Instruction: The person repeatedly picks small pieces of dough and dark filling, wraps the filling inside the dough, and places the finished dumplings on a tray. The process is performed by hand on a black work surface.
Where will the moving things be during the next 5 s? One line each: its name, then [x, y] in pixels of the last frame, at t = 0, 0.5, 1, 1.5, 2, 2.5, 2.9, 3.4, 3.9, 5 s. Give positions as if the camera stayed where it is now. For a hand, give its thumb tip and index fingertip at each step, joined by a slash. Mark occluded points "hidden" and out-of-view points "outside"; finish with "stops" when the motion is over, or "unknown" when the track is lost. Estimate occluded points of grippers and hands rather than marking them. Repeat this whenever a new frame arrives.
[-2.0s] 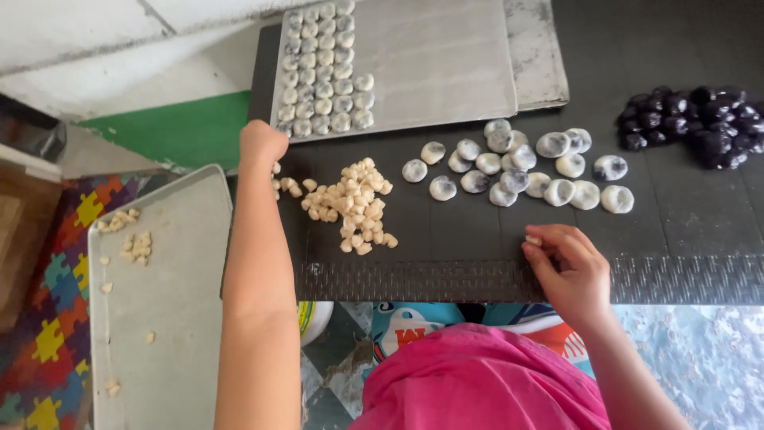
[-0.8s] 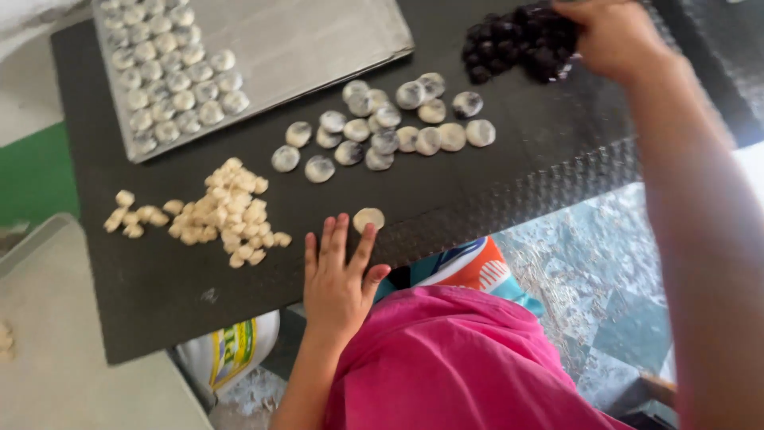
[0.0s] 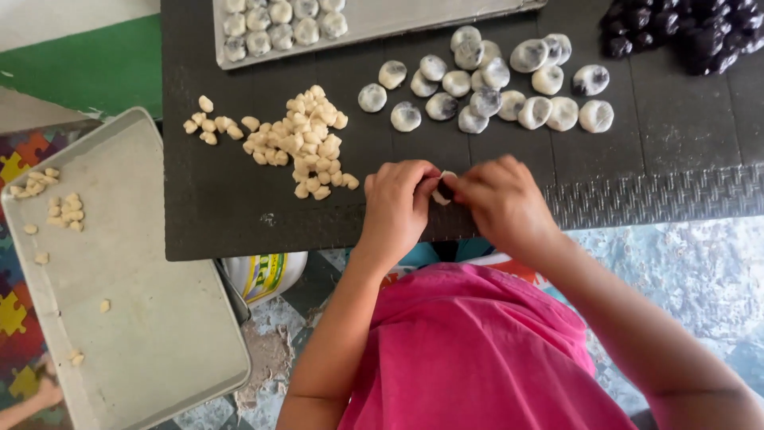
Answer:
dough piece / dumpling: [443, 189] [447, 198] [443, 182] [447, 189] [447, 194] [535, 163] [470, 204] [633, 93] stops
small dough piece: [351, 182] [351, 182] [351, 182] [351, 182] [347, 185] [397, 192] [455, 206] [470, 196] [464, 188] hidden
left hand: [439, 187]/[435, 182] [445, 207]/[438, 185] [445, 192]/[441, 180] [434, 187]/[436, 164] [348, 192]/[345, 181] [379, 187]/[376, 176] [474, 224]/[459, 193] [469, 205]/[466, 189] [340, 183]/[340, 173] [299, 206]/[302, 196]
right hand: [454, 195]/[450, 182] [446, 204]/[448, 184] [446, 202]/[440, 179] [445, 187]/[448, 168] [442, 203]/[443, 174] [538, 162]/[543, 143] [471, 205]/[477, 188] [551, 165]/[550, 147] [465, 201]/[471, 184] [453, 228]/[448, 232]

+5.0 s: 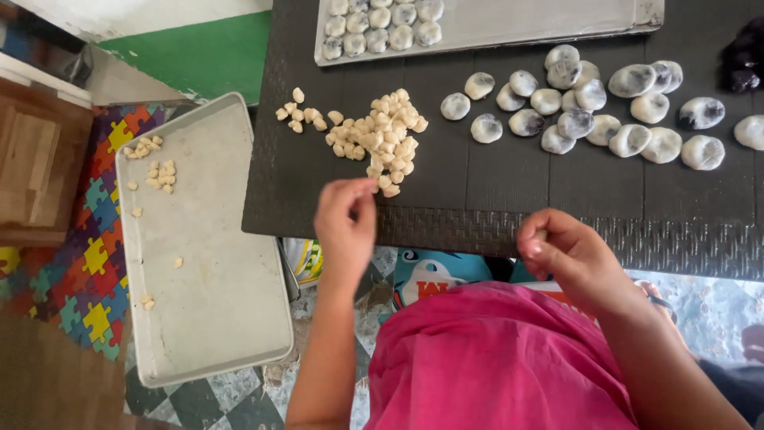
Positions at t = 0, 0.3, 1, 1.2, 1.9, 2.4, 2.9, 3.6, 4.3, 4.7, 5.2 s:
dough piece / dumpling: hidden hidden [501, 230] [539, 229] [563, 206] [561, 195] [573, 222] [543, 201] stops
small dough piece: hidden hidden [406, 186] [406, 186] [395, 186] [480, 203] [456, 162] stops
dark filling ball: hidden hidden hidden hidden hidden hidden hidden hidden hidden outside [552, 193]
left hand: [375, 195]/[380, 186] [378, 188]/[386, 173] [509, 240]/[515, 214] [518, 241]/[525, 219] [400, 187]/[393, 175] [474, 204]/[483, 194] [540, 169]/[544, 161] [548, 236]/[541, 185] [540, 249]/[548, 201] [543, 251]/[550, 201] [537, 190]/[533, 187]
right hand: [524, 242]/[517, 246] [526, 252]/[510, 262] [528, 225]/[523, 212] [535, 235]/[530, 214] [545, 210]/[548, 210] [554, 213]/[551, 184] [571, 231]/[582, 200] [546, 216]/[552, 182] outside outside [555, 203]/[562, 184]

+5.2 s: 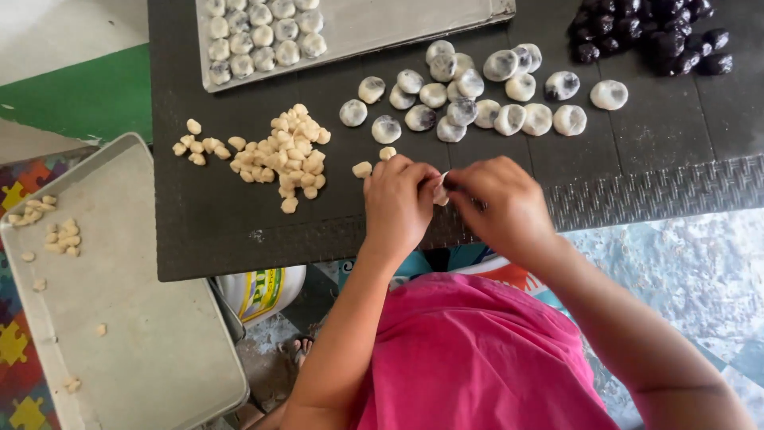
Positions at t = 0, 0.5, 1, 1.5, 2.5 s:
left hand: [438, 183]/[433, 181] [439, 207]/[434, 189] [437, 204]/[432, 186] [430, 201]/[432, 196] [371, 172]/[364, 166]
right hand: [451, 193]/[452, 174] [437, 201]/[437, 188] [455, 191]/[455, 182] [444, 191]/[436, 178] [448, 203]/[447, 188]

